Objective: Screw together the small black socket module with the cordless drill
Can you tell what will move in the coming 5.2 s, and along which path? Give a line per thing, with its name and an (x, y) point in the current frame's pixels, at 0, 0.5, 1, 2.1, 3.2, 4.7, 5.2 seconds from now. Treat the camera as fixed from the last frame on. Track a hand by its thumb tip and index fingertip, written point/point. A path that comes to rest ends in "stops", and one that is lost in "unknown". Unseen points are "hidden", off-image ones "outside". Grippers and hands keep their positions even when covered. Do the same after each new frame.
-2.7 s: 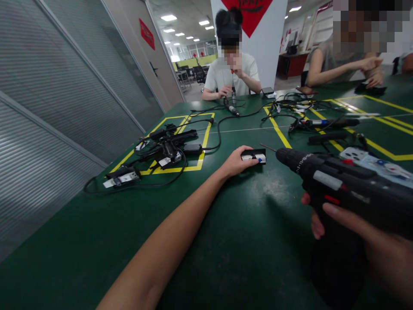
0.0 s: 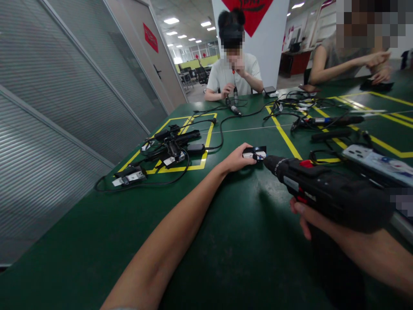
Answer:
black cordless drill: (321, 193) (323, 192) (326, 191) (328, 188) (316, 186) (334, 187) (331, 189)
right hand: (298, 204)/(308, 232) (291, 213)/(288, 194) (294, 207)/(297, 203) (302, 204)/(295, 205) (299, 202)/(289, 200) (306, 201)/(298, 199) (307, 205)/(291, 196)

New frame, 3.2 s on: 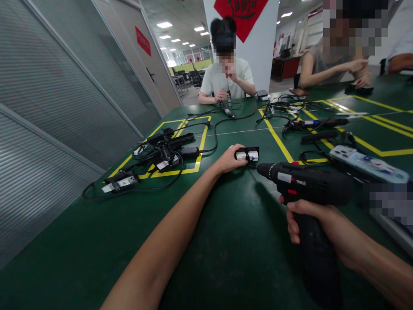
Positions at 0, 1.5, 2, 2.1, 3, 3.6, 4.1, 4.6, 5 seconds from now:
black cordless drill: (303, 186) (319, 186) (317, 188) (317, 186) (313, 184) (311, 184) (305, 182) (293, 185) (304, 180)
right hand: (288, 201)/(279, 201) (293, 200)/(288, 198) (295, 204)/(281, 196) (295, 203)/(281, 197) (293, 201)/(280, 197) (292, 199)/(277, 197) (286, 197)/(275, 193) (269, 198)/(267, 189) (285, 194)/(276, 192)

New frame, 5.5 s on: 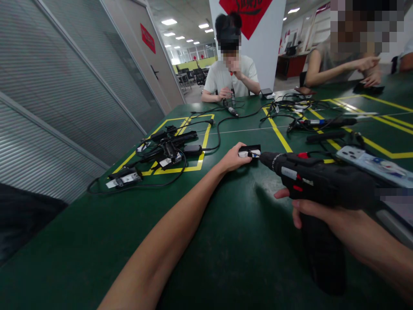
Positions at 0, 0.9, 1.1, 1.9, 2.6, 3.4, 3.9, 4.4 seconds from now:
right hand: (290, 197)/(282, 184) (288, 198)/(289, 198) (290, 197)/(289, 202) stops

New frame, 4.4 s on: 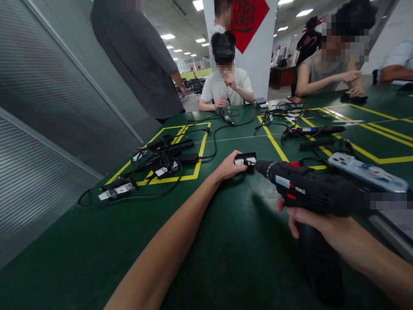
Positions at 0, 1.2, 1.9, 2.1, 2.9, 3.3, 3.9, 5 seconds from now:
right hand: (286, 206)/(282, 209) (286, 204)/(282, 210) (284, 203)/(283, 211) (286, 205)/(286, 215) (288, 205)/(286, 208) (287, 203)/(285, 208) (284, 202)/(285, 213) (274, 200)/(283, 225)

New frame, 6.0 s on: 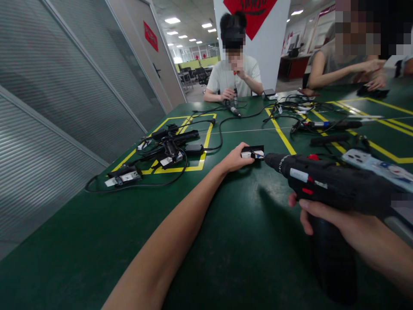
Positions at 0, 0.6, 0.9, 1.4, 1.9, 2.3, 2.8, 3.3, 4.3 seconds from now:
black cordless drill: (324, 185) (316, 189) (321, 186) stops
right hand: (298, 197)/(293, 202) (299, 204)/(290, 197) (296, 200)/(297, 218) (300, 196)/(295, 210) (301, 198)/(299, 214) (302, 197)/(295, 205) (301, 197)/(295, 205) (302, 198)/(295, 205) (299, 198)/(296, 213)

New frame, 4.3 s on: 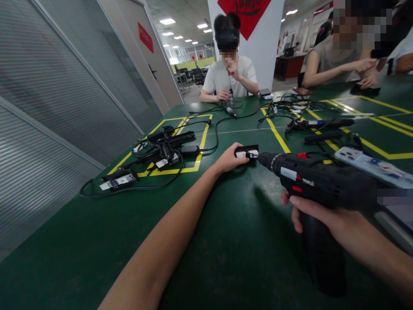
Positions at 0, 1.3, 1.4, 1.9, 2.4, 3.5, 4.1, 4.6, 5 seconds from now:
right hand: (290, 196)/(288, 211) (291, 194)/(284, 202) (292, 194)/(283, 199) (291, 197)/(287, 205) (292, 196)/(286, 204) (288, 195)/(286, 210) (288, 196)/(285, 206) (288, 196)/(284, 202) (288, 196)/(282, 200)

